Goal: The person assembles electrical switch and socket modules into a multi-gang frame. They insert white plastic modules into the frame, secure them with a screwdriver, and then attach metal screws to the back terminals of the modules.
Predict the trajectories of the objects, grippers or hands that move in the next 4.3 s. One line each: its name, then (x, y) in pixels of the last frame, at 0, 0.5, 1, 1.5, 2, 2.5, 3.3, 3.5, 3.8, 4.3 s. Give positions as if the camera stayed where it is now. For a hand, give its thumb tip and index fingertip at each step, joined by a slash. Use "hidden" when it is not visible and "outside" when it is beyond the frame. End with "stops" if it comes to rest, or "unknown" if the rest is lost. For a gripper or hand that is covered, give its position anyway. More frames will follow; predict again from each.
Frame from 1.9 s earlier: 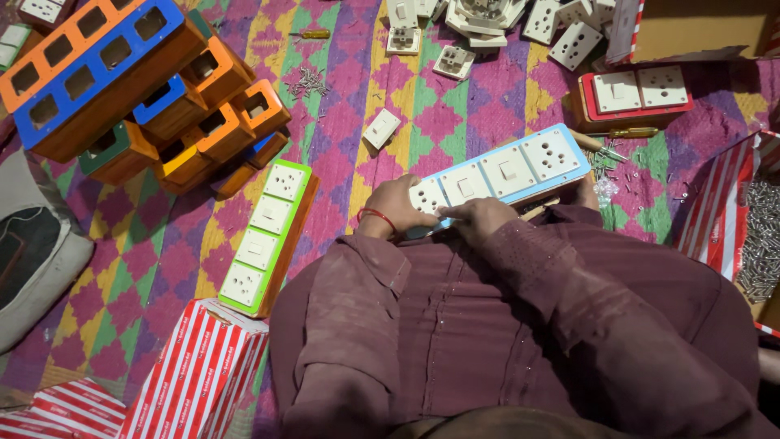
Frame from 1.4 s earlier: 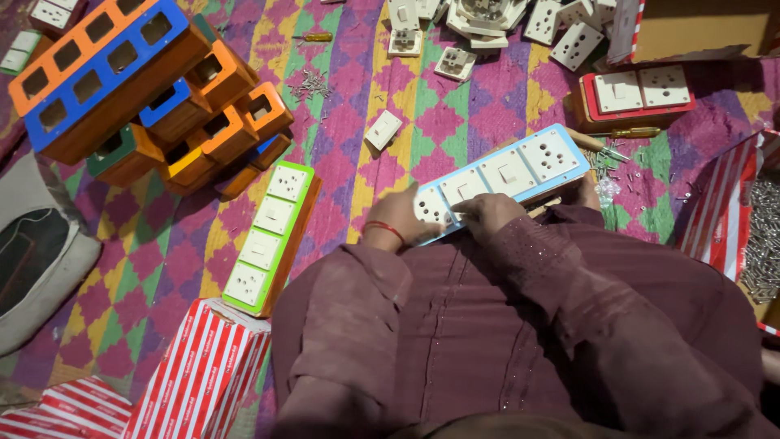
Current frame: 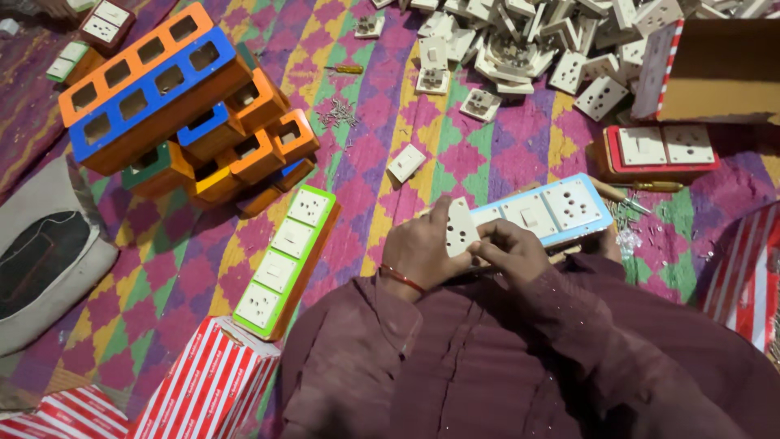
white five-pin socket module: (458, 228) (480, 219) (463, 219) (459, 222) (436, 198) (442, 195) (445, 212) (446, 215) (561, 205) (682, 210)
wooden-handled screwdriver: (619, 196) (619, 196) (619, 196) (619, 196) (619, 196) (619, 196) (654, 163) (664, 154) outside outside
left hand: (476, 248)/(448, 193) (430, 195)/(431, 194) (454, 203)/(448, 194) (447, 205)/(446, 203) (417, 183)/(416, 182) (423, 177)/(432, 178) (425, 186)/(431, 190) (426, 192)/(437, 188) (538, 179)/(561, 181) (673, 170)/(681, 177)
right hand: (479, 246)/(474, 238) (511, 232)/(505, 220) (494, 237)/(489, 227) (488, 240)/(481, 228) (553, 227)/(555, 225) (620, 189)/(626, 175) (610, 191)/(630, 189) (652, 176)/(663, 175) (776, 155)/(776, 145) outside

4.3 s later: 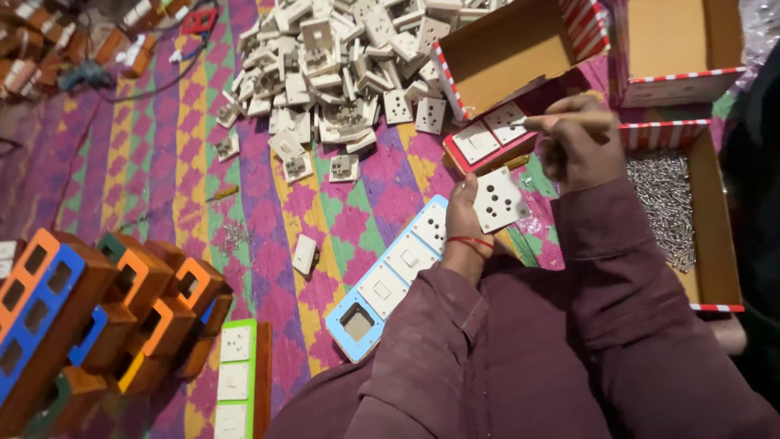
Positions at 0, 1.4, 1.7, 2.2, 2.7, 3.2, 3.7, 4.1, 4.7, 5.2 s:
white five-pin socket module: (497, 200) (337, 310) (337, 329) (344, 346) (342, 348) (349, 350) (352, 347) (355, 347) (371, 348) (315, 349)
wooden-handled screwdriver: (555, 122) (401, 343) (385, 353) (379, 368) (378, 381) (373, 380) (378, 362) (383, 354) (379, 357) (393, 363)
left hand: (469, 175)/(482, 175) (334, 297)/(320, 286) (343, 314)/(336, 310) (348, 337)/(341, 332) (350, 339)/(342, 335) (328, 345)/(333, 341) (348, 343)/(343, 339) (350, 345)/(345, 338) (369, 341)/(361, 340) (296, 338)/(305, 343)
right hand: (552, 123)/(553, 116) (414, 342)/(392, 323) (409, 364)/(395, 343) (406, 373)/(393, 353) (395, 370)/(386, 352) (398, 357)/(384, 333) (395, 340)/(393, 333) (395, 344)/(399, 341) (403, 348)/(405, 334) (421, 337)/(417, 342)

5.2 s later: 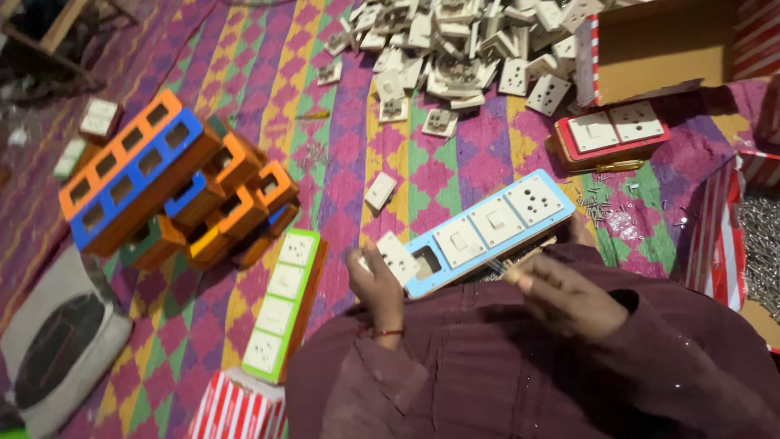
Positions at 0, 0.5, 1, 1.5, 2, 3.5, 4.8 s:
white five-pin socket module: (392, 259) (430, 256) (482, 270) (481, 281) (481, 276) (483, 272) (469, 267)
wooden-handled screwdriver: (517, 278) (483, 307) (498, 300) (503, 299) (507, 298) (531, 296) (522, 309)
left hand: (380, 242)/(385, 251) (425, 247)/(413, 242) (482, 273)/(472, 263) (500, 286)/(494, 252) (468, 257)/(481, 253) (482, 269)/(470, 254) (449, 253)/(467, 248)
right hand: (512, 279)/(500, 284) (483, 307)/(475, 289) (485, 298)/(480, 297) (501, 283)/(488, 260) (491, 298)/(503, 252) (535, 299)/(530, 271) (518, 314)/(511, 296)

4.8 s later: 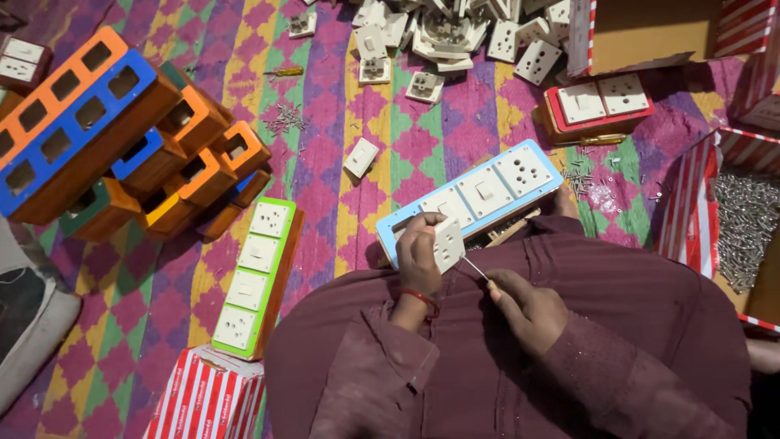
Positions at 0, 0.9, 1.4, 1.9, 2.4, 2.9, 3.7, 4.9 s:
white five-pin socket module: (445, 244) (454, 248) (452, 246) (407, 236) (443, 245) (433, 229) (391, 209) (376, 195)
wooden-handled screwdriver: (492, 285) (490, 281) (479, 279) (482, 402) (500, 391) stops
left hand: (426, 229)/(443, 225) (449, 251)/(456, 235) (438, 235)/(449, 228) (376, 216)/(404, 206) (391, 219)/(426, 218) (407, 216)/(396, 200) (368, 197)/(370, 191) (348, 180)/(347, 174)
right hand: (494, 290)/(486, 273) (489, 284)/(477, 279) (485, 296)/(478, 267) (493, 382)/(473, 351) (467, 238)/(465, 207) (451, 242)/(447, 226) (457, 257)/(454, 245) (414, 218)/(417, 215)

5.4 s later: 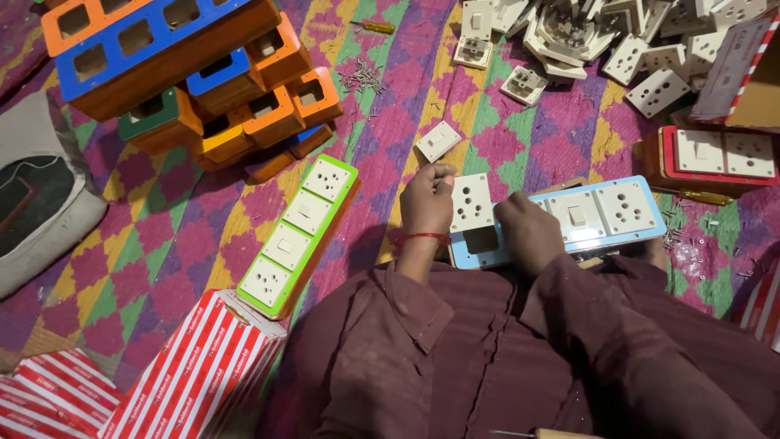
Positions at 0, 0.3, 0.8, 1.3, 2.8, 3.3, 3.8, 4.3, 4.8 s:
white five-pin socket module: (469, 202) (484, 217) (487, 233) (489, 231) (489, 234) (488, 231) (485, 228) (473, 232) (473, 232)
handful of small metal screws: hidden hidden hidden hidden hidden hidden hidden (713, 188) (512, 246)
left hand: (450, 177)/(451, 170) (476, 192)/(476, 182) (469, 209)/(469, 201) (488, 241)/(483, 203) (476, 244)/(478, 210) (483, 256)/(477, 204) (466, 213)/(448, 188) (468, 190)/(452, 177) (504, 214)/(521, 225)
right hand: (503, 217)/(503, 213) (516, 195)/(511, 192) (509, 211)/(512, 205) (510, 211)/(510, 207) (492, 218)/(490, 204) (554, 212)/(543, 193) (650, 228)/(655, 212) (704, 185)/(700, 179) (529, 241)/(523, 224)

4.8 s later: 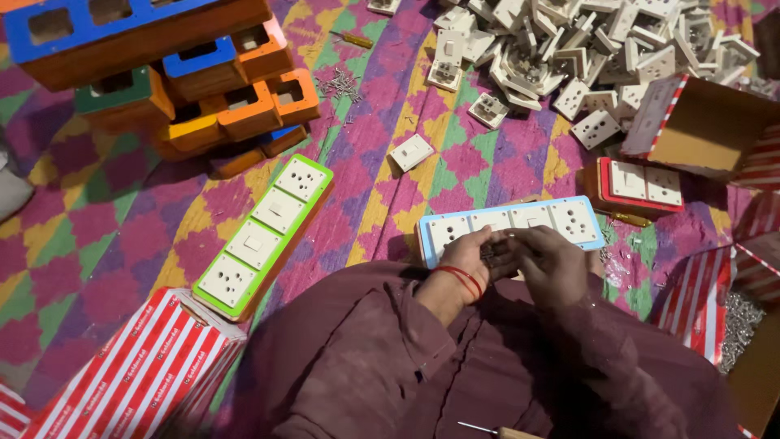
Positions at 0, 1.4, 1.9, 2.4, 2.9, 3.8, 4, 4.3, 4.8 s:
left hand: (486, 226)/(501, 238) (465, 182)/(467, 190) (463, 180)/(464, 190) (466, 192)/(465, 197) (494, 224)/(497, 225) (422, 153)/(423, 154) (418, 152)/(420, 154) (414, 155)/(416, 156) (420, 159)/(422, 161)
right hand: (517, 249)/(512, 233) (480, 264)/(480, 258) (489, 273)/(480, 260) (507, 263)/(503, 244) (497, 261)/(492, 251) (454, 258)/(452, 252) (445, 271)/(447, 261) (450, 276)/(448, 251) (449, 283)/(446, 257)

